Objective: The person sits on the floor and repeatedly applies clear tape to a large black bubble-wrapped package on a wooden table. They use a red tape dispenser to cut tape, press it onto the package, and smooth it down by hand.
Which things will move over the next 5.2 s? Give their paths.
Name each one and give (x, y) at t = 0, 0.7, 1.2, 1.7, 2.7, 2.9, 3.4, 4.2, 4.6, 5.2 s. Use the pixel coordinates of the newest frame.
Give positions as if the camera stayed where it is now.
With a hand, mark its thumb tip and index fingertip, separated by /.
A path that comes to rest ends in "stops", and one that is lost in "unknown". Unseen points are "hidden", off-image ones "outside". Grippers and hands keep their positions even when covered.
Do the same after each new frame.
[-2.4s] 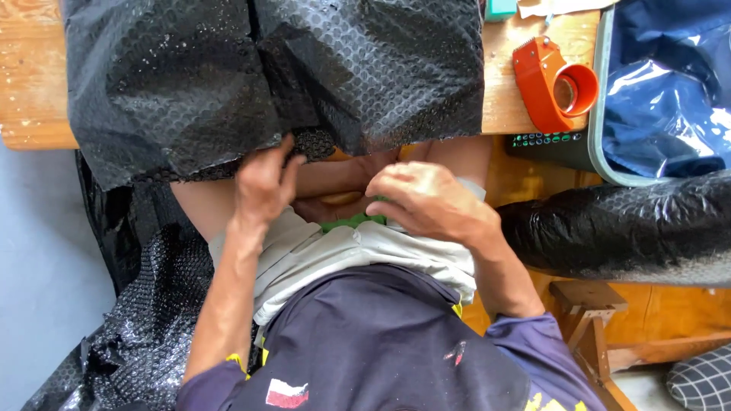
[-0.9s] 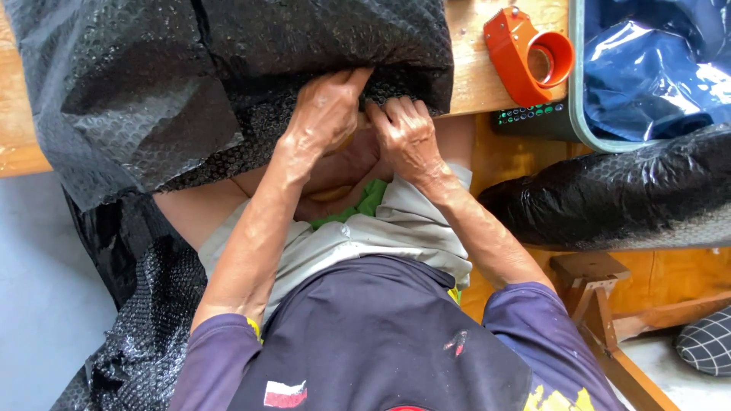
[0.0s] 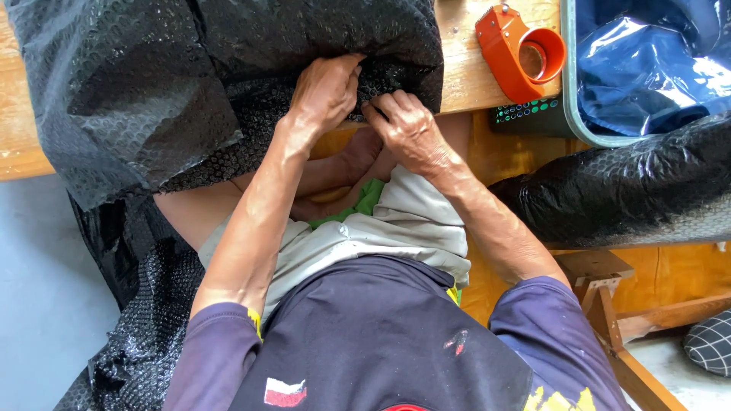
black bubble-wrapped package: (228, 74) (226, 74) (225, 69) (226, 70) (231, 68) (230, 64) (233, 58) (227, 58) stops
left hand: (353, 71)/(364, 62) (356, 85)/(367, 53) (361, 105)/(365, 57) (352, 89)/(366, 51) (366, 88)/(375, 72) (370, 81)/(390, 61) (386, 76)/(405, 61) (383, 93)/(399, 42) (385, 90)/(399, 42) (387, 106)/(385, 99)
right hand: (379, 112)/(367, 104) (384, 100)/(371, 86) (398, 109)/(409, 93) (395, 84)/(383, 59) (417, 92)/(444, 64) (418, 88)/(429, 82) (404, 106)/(443, 82) (403, 121)/(396, 106) (410, 97)/(423, 74) (347, 84)/(344, 73)

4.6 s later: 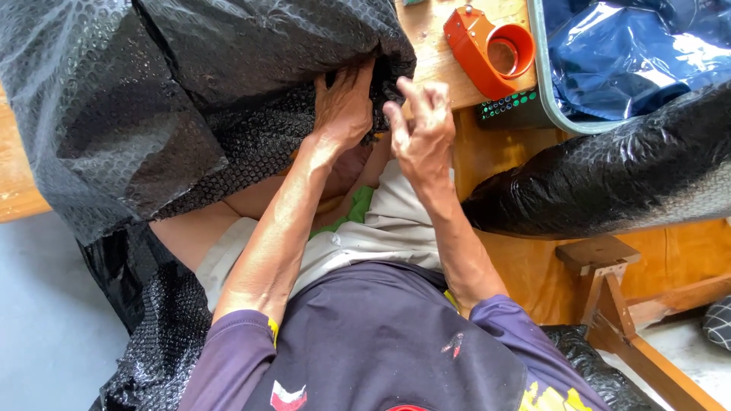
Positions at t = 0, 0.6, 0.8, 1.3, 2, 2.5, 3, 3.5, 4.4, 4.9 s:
red tape dispenser: (487, 51) (487, 51) (487, 51) (487, 51) (487, 51) (487, 51) (487, 51) (487, 51) (399, 189) (372, 201)
black bubble-wrapped package: (203, 86) (203, 88) (203, 87) (205, 92) (202, 98) (205, 95) (209, 90) (204, 78) (218, 109) (218, 109)
left hand: (364, 99)/(373, 51) (369, 114)/(367, 108) (366, 132)/(363, 132) (187, 176)/(185, 170) (195, 106)/(186, 120) (198, 106)/(179, 114) (209, 110)/(198, 112) (231, 127)/(209, 120) (317, 154)/(366, 143) (342, 168)/(345, 158)
right hand: (386, 104)/(396, 81) (325, 97)/(322, 87) (302, 107)/(312, 77) (304, 108)/(318, 76) (298, 137)/(314, 93) (321, 161)/(309, 112) (273, 153)/(266, 113) (329, 115)/(336, 84) (390, 208)/(393, 197) (361, 241)/(365, 214)

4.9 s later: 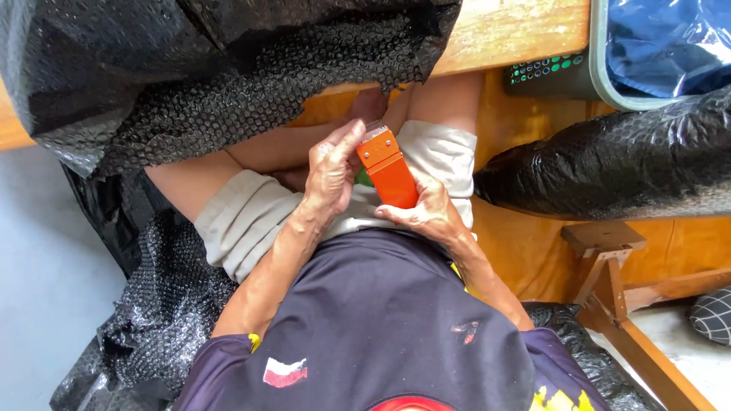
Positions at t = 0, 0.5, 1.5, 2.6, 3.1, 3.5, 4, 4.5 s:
red tape dispenser: (387, 169) (388, 179) (383, 188) (385, 187) (395, 186) (432, 149) outside (561, 9)
left hand: (356, 129)/(359, 117) (355, 142)/(337, 117) (350, 139)/(331, 107) (371, 159)/(334, 108) (382, 155)/(375, 115) (397, 173)/(387, 125) (375, 172)/(344, 81) (390, 186)/(370, 85)
right hand: (371, 210)/(378, 182) (379, 219)/(385, 199) (378, 226)/(384, 206) (370, 227)/(379, 214) (377, 223)/(389, 214) (405, 178)/(422, 156) (510, 24)/(570, 13) (422, 115)/(407, 107)

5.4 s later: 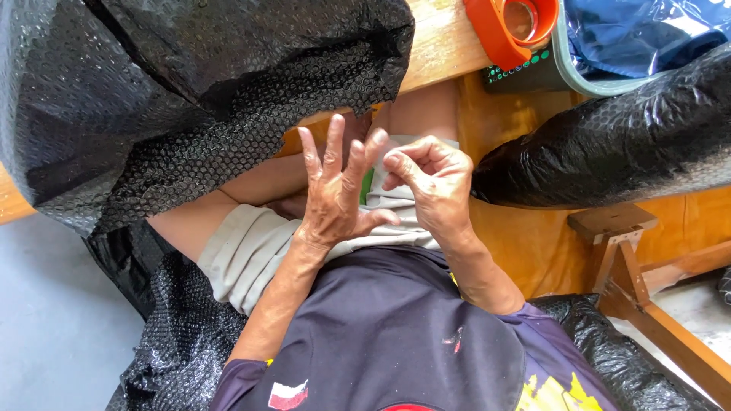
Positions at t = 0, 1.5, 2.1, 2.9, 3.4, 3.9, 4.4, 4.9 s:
red tape dispenser: (508, 23) (508, 23) (508, 23) (405, 173) (359, 187) (361, 194) (357, 204) (359, 206)
left hand: (405, 225)/(361, 139) (342, 185)/(331, 156) (342, 185)/(331, 155) (294, 143)/(335, 111) (269, 148)/(301, 120) (271, 166)/(309, 132) (318, 162)/(309, 141) (320, 174)/(290, 129)
right hand: (389, 156)/(395, 153) outside unknown

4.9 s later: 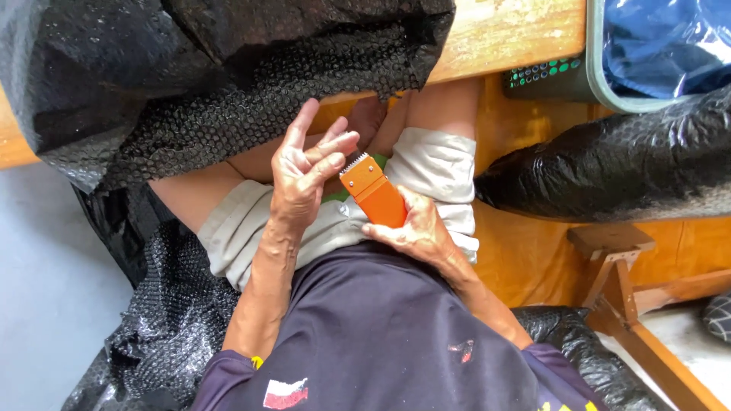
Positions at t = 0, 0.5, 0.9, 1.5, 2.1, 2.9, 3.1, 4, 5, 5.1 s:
red tape dispenser: (373, 192) (383, 187) (492, 113) outside (499, 14) (499, 14) (499, 14) (499, 14) (403, 169) (393, 171)
piece of clear tape: hidden hidden (379, 122) (394, 118) (392, 132) (622, 66) (629, 46) hidden hidden hidden
left hand: (342, 153)/(315, 103) (367, 178)/(347, 112) (389, 199)/(350, 100) (337, 183)/(350, 83) (357, 208)/(351, 89) (364, 192)/(326, 117) (355, 190)/(320, 130) (342, 179)/(308, 130) (322, 124)/(361, 96) (313, 129)/(349, 98)
right hand: (365, 230)/(377, 206) (365, 214)/(378, 204) (459, 135)/(486, 125) (452, 29)/outside (396, 127)/(399, 122) (613, 63)/(645, 64) (623, 45)/(648, 47) (604, 34)/(670, 3) (396, 200)/(399, 173) (384, 214)/(389, 175)

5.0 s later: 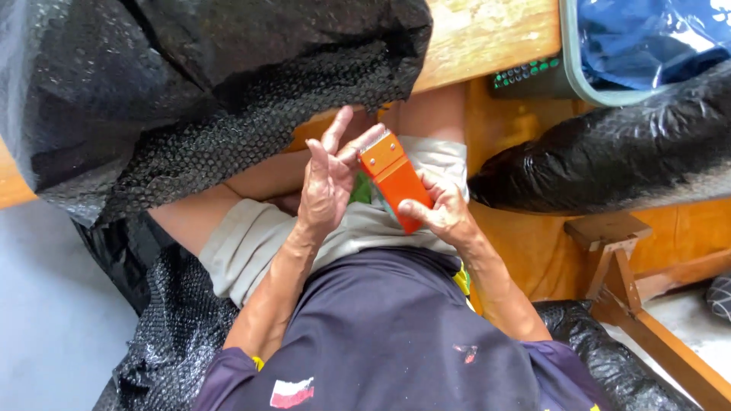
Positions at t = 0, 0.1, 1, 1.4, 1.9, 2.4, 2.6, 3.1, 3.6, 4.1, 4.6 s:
red tape dispenser: (396, 178) (387, 181) (370, 206) (373, 209) (375, 214) (376, 204) (376, 205) (382, 204) (477, 59) (461, 4) (482, 16)
piece of clear tape: hidden hidden hidden hidden hidden hidden hidden hidden (374, 143) (372, 143) (394, 148)
left hand: (313, 143)/(349, 112) (304, 148)/(338, 115) (338, 165)/(335, 149) (334, 162)/(330, 144) (308, 152)/(332, 138) (357, 186)/(316, 128) (361, 189)/(316, 127) (359, 186)/(333, 125) (373, 210)/(333, 117) (321, 198)/(328, 106) (376, 216)/(362, 115)
right hand: (392, 209)/(392, 183) (381, 224)/(383, 186) (367, 247)/(372, 220) (367, 249)/(371, 218) (369, 251)/(375, 224) (371, 247)/(377, 220) (371, 244)/(376, 219) (370, 237)/(377, 223) (443, 90)/(486, 77) (435, 32)/outside (389, 149)/(393, 145)

